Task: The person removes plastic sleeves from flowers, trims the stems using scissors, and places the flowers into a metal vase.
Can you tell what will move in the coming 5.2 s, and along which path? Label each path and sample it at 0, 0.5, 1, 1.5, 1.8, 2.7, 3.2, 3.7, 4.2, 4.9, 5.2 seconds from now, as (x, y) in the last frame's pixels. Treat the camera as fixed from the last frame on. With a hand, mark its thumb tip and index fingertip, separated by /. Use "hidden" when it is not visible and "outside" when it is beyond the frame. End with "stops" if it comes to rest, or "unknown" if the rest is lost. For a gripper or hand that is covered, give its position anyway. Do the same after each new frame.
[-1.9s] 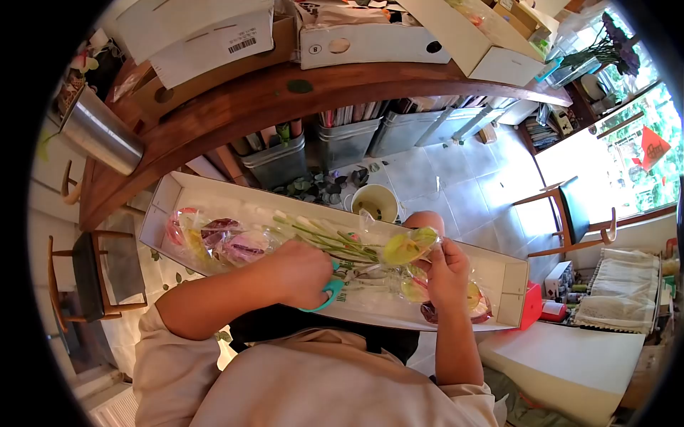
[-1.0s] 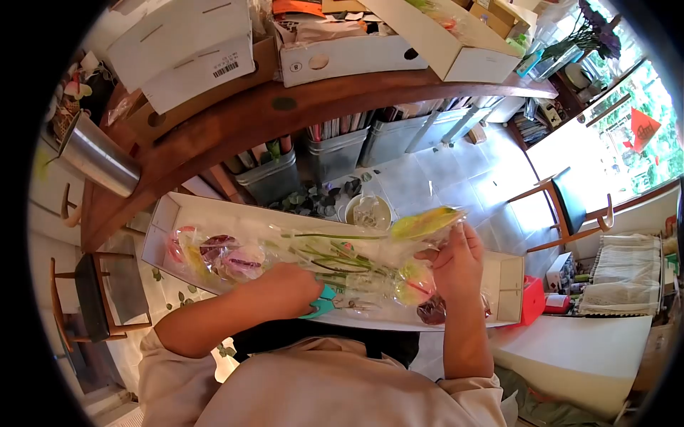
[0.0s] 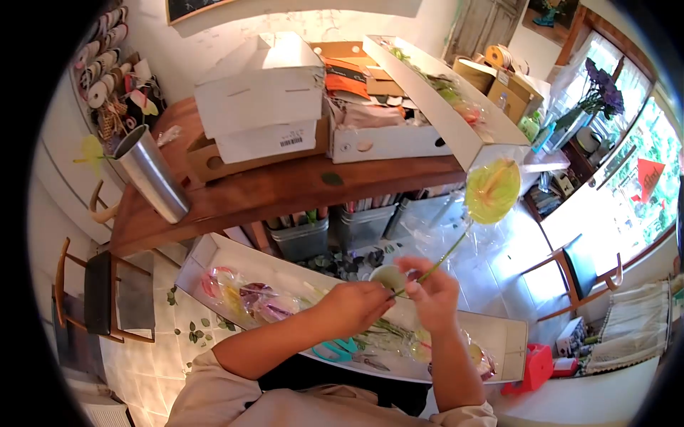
yellow-green anthurium in plastic sleeve: (481, 208) (593, 194) (516, 175) (408, 221) (408, 246) (432, 256) (426, 258) (429, 259) (433, 254) (420, 259) (418, 260)
left hand: (390, 306)/(387, 299) (366, 313)/(360, 306) (251, 27)/(241, 14) (391, 263)/(391, 248) (393, 292)/(396, 281) (396, 309)/(408, 305) (389, 317)/(403, 314) (388, 299)/(385, 269) (389, 324)/(398, 315) (393, 312)/(405, 307) (395, 314)/(402, 310)
right hand: (403, 285)/(403, 263) (494, 249)/(467, 247) (445, 255)/(424, 255) (373, 290)/(369, 281) (396, 278)/(392, 269) (421, 283)/(416, 274) (412, 284)/(405, 281) (410, 286)/(405, 282) (416, 286)/(416, 280) (405, 295)/(407, 294) (407, 292)/(407, 298)

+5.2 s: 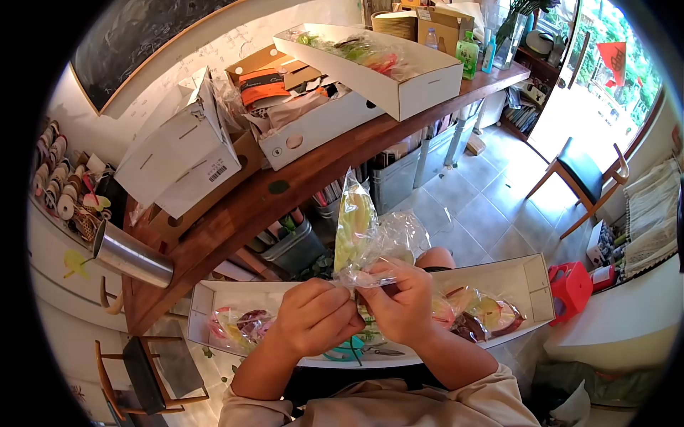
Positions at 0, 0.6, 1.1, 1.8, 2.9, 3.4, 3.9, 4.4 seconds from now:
yellow-green anthurium in plastic sleeve: (356, 239) (372, 231) (353, 228) (348, 266) (345, 275) (339, 264) (330, 274) (351, 272)
left hand: (353, 305)/(351, 301) (347, 303)/(342, 298) (343, 295)/(338, 287) (350, 311)/(346, 304) (338, 329)/(334, 320) (337, 318)/(329, 311) (334, 316)/(327, 312) (344, 320)/(344, 311)
right hand: (357, 278)/(361, 284) (366, 269)/(367, 267) (361, 293)/(356, 282) (360, 310)/(361, 306) (366, 326)/(352, 312) (352, 324)/(351, 317) (355, 316)/(356, 313) (360, 322)/(363, 318)

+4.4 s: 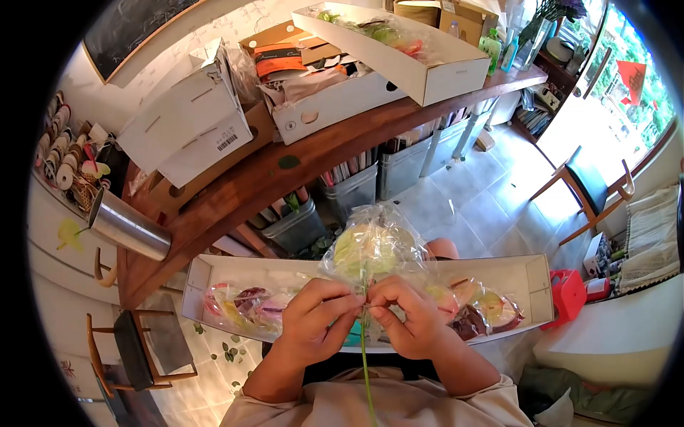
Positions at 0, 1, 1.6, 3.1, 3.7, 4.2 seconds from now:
yellow-green anthurium in plastic sleeve: (367, 255) (354, 245) (325, 244) hidden (90, 178) (89, 185)
left hand: (355, 306)/(357, 296) (316, 308)/(326, 290) (326, 291)/(333, 284) unknown
right hand: (372, 309)/(376, 305) (366, 314)/(371, 308) (352, 322)/(352, 315) (422, 270)/(422, 279) (419, 253)/(416, 244) (419, 258)/(403, 250)

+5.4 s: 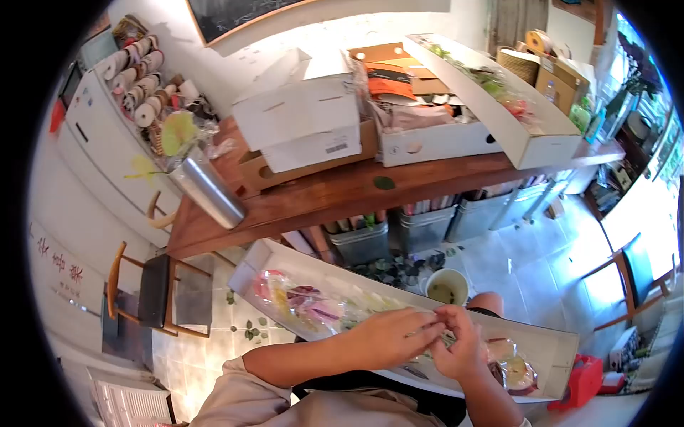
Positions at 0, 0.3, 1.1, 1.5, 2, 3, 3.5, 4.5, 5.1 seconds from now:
left hand: (422, 346)/(440, 328) (384, 279)/(387, 270) (411, 107)/(409, 100) (409, 127)/(400, 122) (404, 127)/(399, 122) (404, 331)/(406, 324) (445, 336)/(440, 335) (440, 335)/(445, 329) (437, 320)/(436, 318)
right hand: (436, 331)/(438, 311) (443, 325)/(448, 306) (442, 322)/(443, 312) (455, 316)/(459, 308) (449, 320)/(453, 311) (451, 345)/(455, 343) stops

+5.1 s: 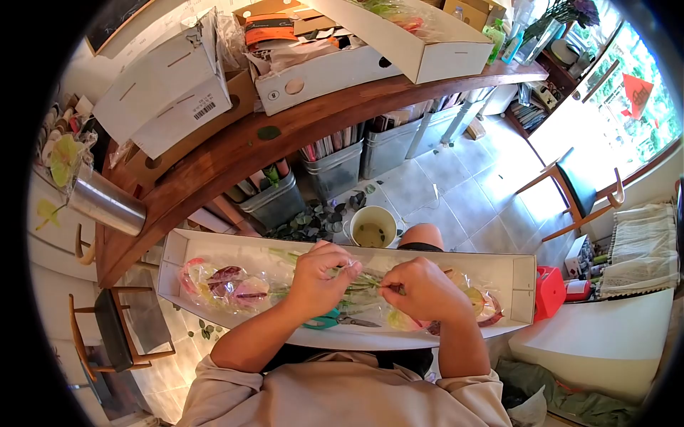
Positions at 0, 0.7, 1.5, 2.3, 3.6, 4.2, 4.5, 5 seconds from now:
pale anthurium with pink spike in plastic sleeve: (404, 317) (403, 315) (415, 309) (413, 308) (433, 295) (452, 280) (429, 263) (391, 270)
left hand: (358, 268)/(356, 267) (353, 263)/(353, 260) (302, 269)/(300, 263) (78, 97)/(79, 93) (362, 302)/(368, 292) (372, 304)/(376, 287) (336, 290)/(338, 281) (313, 325)/(312, 311)
right hand: (387, 293)/(388, 290) (386, 292)/(388, 291) (399, 292)/(399, 286) (399, 292)/(399, 287) (417, 290)/(419, 284) (445, 269)/(446, 266) (422, 257)/(417, 246) (380, 246)/(378, 244)

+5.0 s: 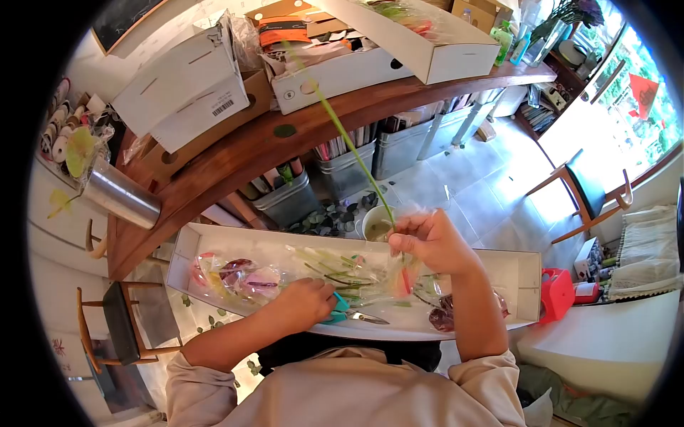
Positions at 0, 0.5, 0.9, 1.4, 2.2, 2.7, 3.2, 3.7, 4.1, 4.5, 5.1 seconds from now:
teal-handled scissors: (342, 310) (314, 297) (312, 285) (333, 265) (340, 317) (344, 314) (346, 303) (347, 299) (347, 301) (347, 301) (320, 292)
pale anthurium with pink spike in plastic sleeve: (402, 262) (424, 264) (405, 277) (379, 290) (376, 269) (376, 262) (375, 262) (367, 256) (363, 258) (364, 262) (363, 271)
left hand: (324, 318)/(324, 304) (309, 311)/(309, 288) (323, 298)/(327, 260) (367, 268)/(350, 255) (356, 341)/(335, 315) (352, 343)/(326, 335) (356, 330)/(331, 325) (354, 321)/(330, 321) (352, 328)/(332, 321) (344, 327)/(336, 314) (330, 313)/(322, 310)
right hand: (391, 238)/(389, 237) (415, 232)/(399, 234) (400, 252)/(380, 255) (376, 271)/(367, 273) (381, 259)/(391, 227) (378, 260)/(392, 223) (370, 270)/(381, 219) (368, 270)/(380, 221) (373, 256)/(378, 228) (373, 256)/(376, 228) (372, 260)/(375, 236)

